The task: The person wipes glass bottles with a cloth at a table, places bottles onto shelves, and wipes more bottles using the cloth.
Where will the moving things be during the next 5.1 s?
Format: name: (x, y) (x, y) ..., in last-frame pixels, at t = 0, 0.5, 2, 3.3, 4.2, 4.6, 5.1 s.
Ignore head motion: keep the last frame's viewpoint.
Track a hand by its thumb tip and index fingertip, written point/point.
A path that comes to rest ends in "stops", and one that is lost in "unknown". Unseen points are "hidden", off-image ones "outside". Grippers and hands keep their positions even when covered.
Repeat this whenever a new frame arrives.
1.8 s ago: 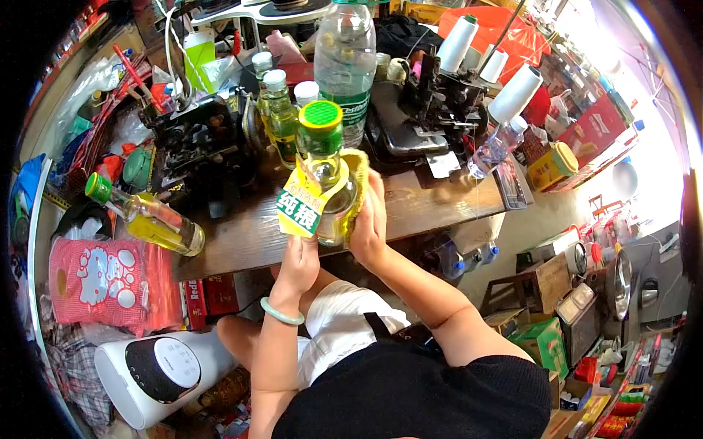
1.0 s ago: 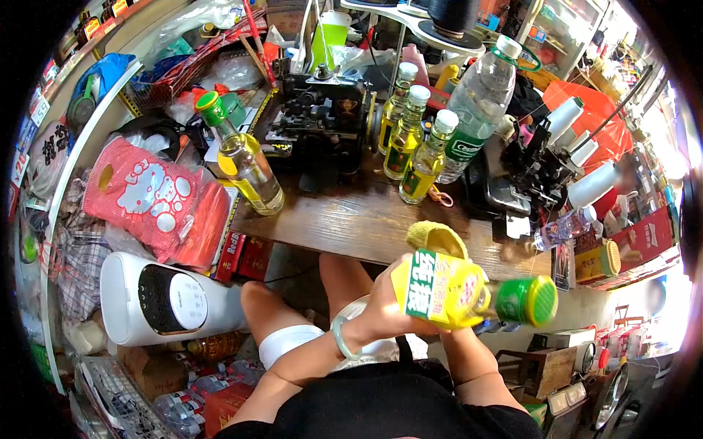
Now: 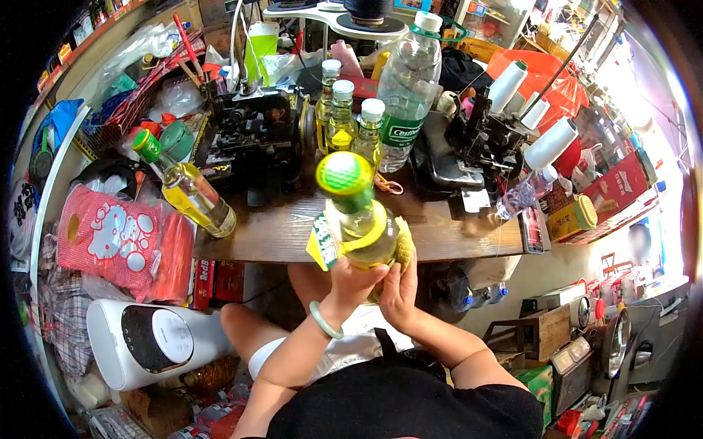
green-capped glass bottle with yellow neck tag: (360, 228) (426, 204) (411, 186) stops
green-capped glass bottle without tag: (192, 193) (192, 193) (187, 189) (279, 215) (282, 221) (287, 218) (288, 212)
yellow cloth: (402, 247) (416, 265) (369, 271) (212, 171) (266, 197) (289, 170) (328, 194)
left hand: (387, 270)/(377, 225) (428, 243)/(414, 200) (226, 207)/(185, 202) (319, 244)/(284, 221) (323, 245)/(278, 217) (322, 244)/(272, 217) (320, 243)/(272, 217)
right hand: (394, 261)/(401, 230) (455, 212)/(433, 191) (406, 254)/(372, 244) (227, 169)/(214, 136) (266, 188)/(278, 147) (273, 164)/(267, 146) (338, 200)/(326, 149)

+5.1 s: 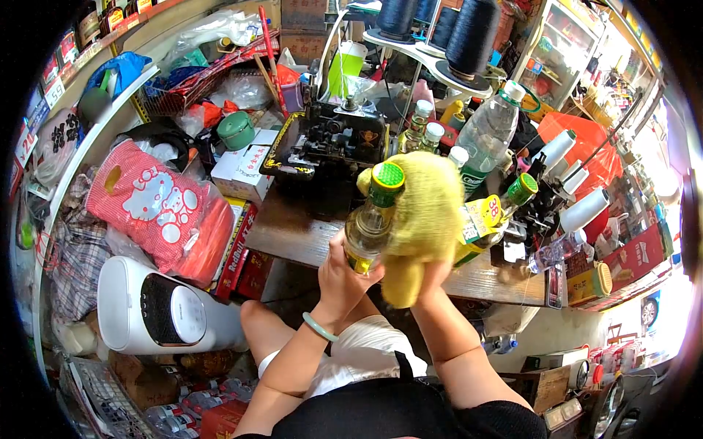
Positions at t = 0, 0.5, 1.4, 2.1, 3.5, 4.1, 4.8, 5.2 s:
green-capped glass bottle without tag: (369, 227) (368, 219) (365, 220) (372, 213) (302, 227) (290, 191) stops
yellow cloth: (423, 219) (376, 196) (375, 234) (383, 231) (367, 247) (406, 286) (429, 305) (437, 305)
left hand: (384, 262)/(348, 228) (381, 262)/(356, 237) (377, 280)/(368, 248) (337, 256)/(345, 247) (318, 222)/(279, 197) (312, 182)/(282, 171) (325, 205)/(258, 179) (401, 259)/(388, 233)
right hand: (434, 227)/(427, 182) (348, 193)/(393, 152) (348, 237)/(401, 191) (355, 235)/(407, 200) (358, 258)/(367, 231) (422, 290)/(410, 260) (446, 306)/(433, 281) (461, 308)/(444, 279)

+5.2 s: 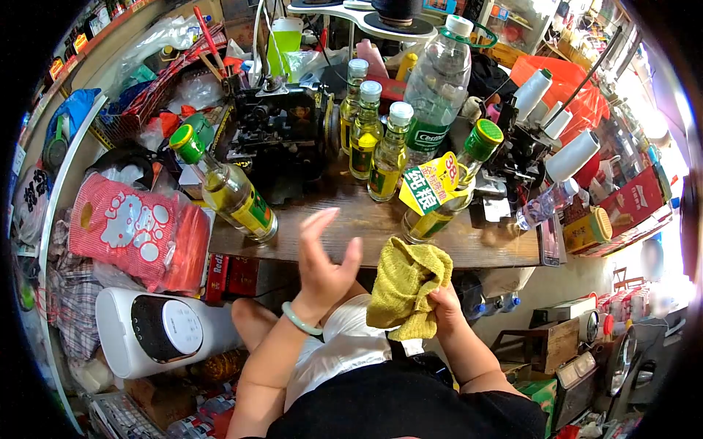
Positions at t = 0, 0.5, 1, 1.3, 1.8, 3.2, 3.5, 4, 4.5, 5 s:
green-capped glass bottle with yellow neck tag: (443, 193) (443, 193) (441, 194) (379, 207) (259, 197) stops
green-capped glass bottle without tag: (232, 194) (232, 194) (228, 189) (207, 190) stops
yellow cloth: (408, 285) (438, 256) (412, 256) (364, 270) (287, 263) (445, 241) (377, 203) (380, 215) (378, 203) (384, 201)
small white-capped glass bottle: (388, 159) (388, 159) (388, 159) (388, 159) (388, 159) (396, 212) (383, 204) (391, 209) stops
left hand: (355, 241)/(332, 216) (298, 233)/(242, 235) (266, 223)/(228, 210) (247, 222)/(216, 207) (245, 224)/(211, 206) (392, 233)/(374, 200) (401, 245)/(390, 210) (402, 248)/(387, 208) (401, 233)/(399, 205) (402, 245)/(386, 209)
right hand: (432, 288)/(415, 254) (441, 248)/(477, 215) (412, 228)/(443, 209) (358, 246)/(389, 217) (270, 238)/(292, 202) (449, 248)/(456, 218) (368, 214)/(395, 169) (362, 225)/(400, 176) (389, 167)/(380, 164) (424, 179)/(402, 158)

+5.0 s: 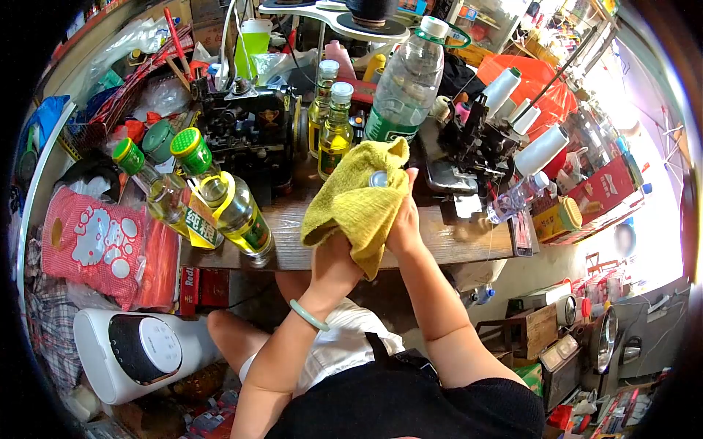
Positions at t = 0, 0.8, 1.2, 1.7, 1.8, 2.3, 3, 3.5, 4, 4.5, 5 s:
yellow cloth: (357, 203) (391, 242) (374, 214) (382, 218) (380, 223) (355, 244) (366, 243) (365, 237) (387, 147) (347, 116) (386, 189)
small white-capped glass bottle: (365, 209) (369, 226) (365, 214) (362, 224) (363, 225) (360, 215) (362, 216) (321, 194) (290, 175) (283, 187) (283, 187)
small white-capped glass bottle: (335, 135) (335, 135) (335, 135) (335, 135) (335, 135) (335, 135) (335, 135) (335, 135) (335, 135) (325, 159) (349, 235)
left hand: (377, 247)/(358, 211) (383, 252)/(359, 215) (367, 253)/(358, 214) (381, 257)/(366, 211) (383, 257)/(368, 209) (379, 256)/(347, 214) (337, 240)/(325, 207) (330, 204)/(308, 181) (305, 184)/(258, 146) (354, 235)/(330, 213) (360, 253)/(329, 216)
right hand: (397, 179)/(373, 160) (355, 242)/(361, 214) (374, 220)/(363, 202) (372, 209)/(363, 190) (376, 223)/(367, 202) (336, 247)/(352, 210) (334, 253)/(346, 217) (357, 236)/(356, 212) (384, 148)/(385, 128) (324, 108)/(345, 65) (394, 167)/(388, 148)

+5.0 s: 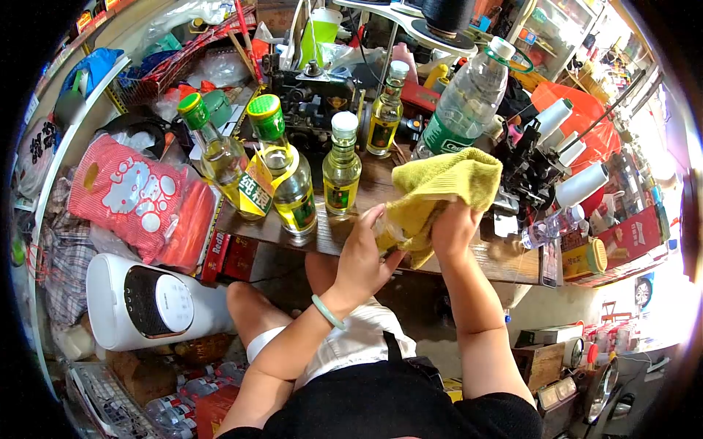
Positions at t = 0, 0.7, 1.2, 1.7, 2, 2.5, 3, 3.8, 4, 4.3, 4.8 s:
yellow cloth: (439, 192) (399, 217) (391, 239) (394, 233) (389, 242) (396, 253) (388, 273) (408, 278) (407, 289) (410, 264) (410, 232)
small white-capped glass bottle: (393, 230) (409, 207) (394, 215) (401, 213) (402, 215) (352, 266) (337, 273) (337, 304) (351, 287) (403, 293) (400, 176)
left hand: (400, 250)/(379, 208) (389, 249)/(390, 220) (387, 254)/(377, 216) (384, 255)/(380, 222) (367, 262)/(367, 223) (378, 272)/(354, 234) (312, 279)/(337, 253) (274, 320)/(328, 293) (346, 301)/(359, 274) (423, 322)/(411, 272) (229, 291)/(229, 286)
right hand: (451, 173)/(448, 154) (375, 217)/(398, 188) (367, 232)/(392, 197) (372, 235)/(390, 201) (365, 244)/(388, 211) (350, 271)/(359, 240) (341, 297)/(355, 257) (410, 269)/(400, 262) (388, 305)/(388, 268) (375, 302)/(383, 264) (380, 201)/(397, 170)

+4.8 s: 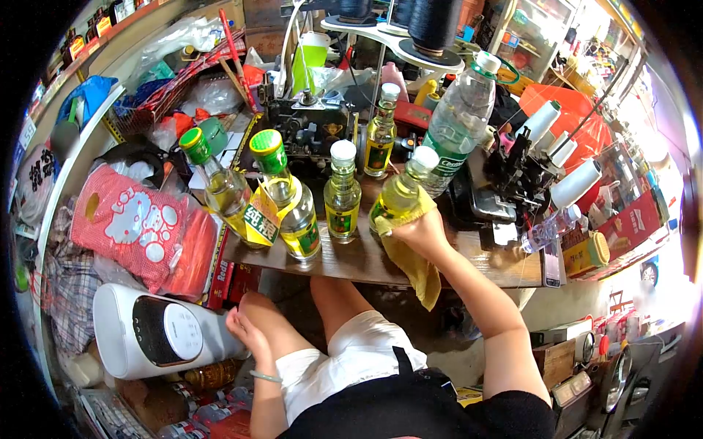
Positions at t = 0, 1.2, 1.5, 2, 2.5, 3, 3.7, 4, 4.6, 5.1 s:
yellow cloth: (412, 250) (398, 123) (400, 122) (405, 92) (579, 158) (537, 232) (500, 221) (494, 222) (498, 220) (499, 218)
small white-capped glass bottle: (399, 198) (374, 181) (374, 181) (374, 181) hidden hidden hidden hidden hidden hidden
small white-capped glass bottle: (380, 137) hidden hidden (365, 121) (507, 114) (488, 235) (449, 234) (446, 234) (453, 231) (454, 230)
left hand: (238, 318)/(237, 313) (248, 331)/(256, 326) (249, 332)/(257, 326) (248, 331)/(256, 325) (254, 347)/(257, 345) (253, 343)/(261, 338) (242, 332)/(255, 330) (217, 290)/(219, 292) (221, 301)/(237, 297) (228, 301)/(240, 300)
right hand: (381, 223)/(395, 191) (379, 100)/(387, 85) (378, 103)/(393, 89) (392, 63)/(406, 56) (518, 126)/(529, 114) (558, 223)/(566, 206) (511, 184)/(522, 168) (503, 178)/(515, 166) (509, 177)/(522, 168) (512, 173)/(526, 160)

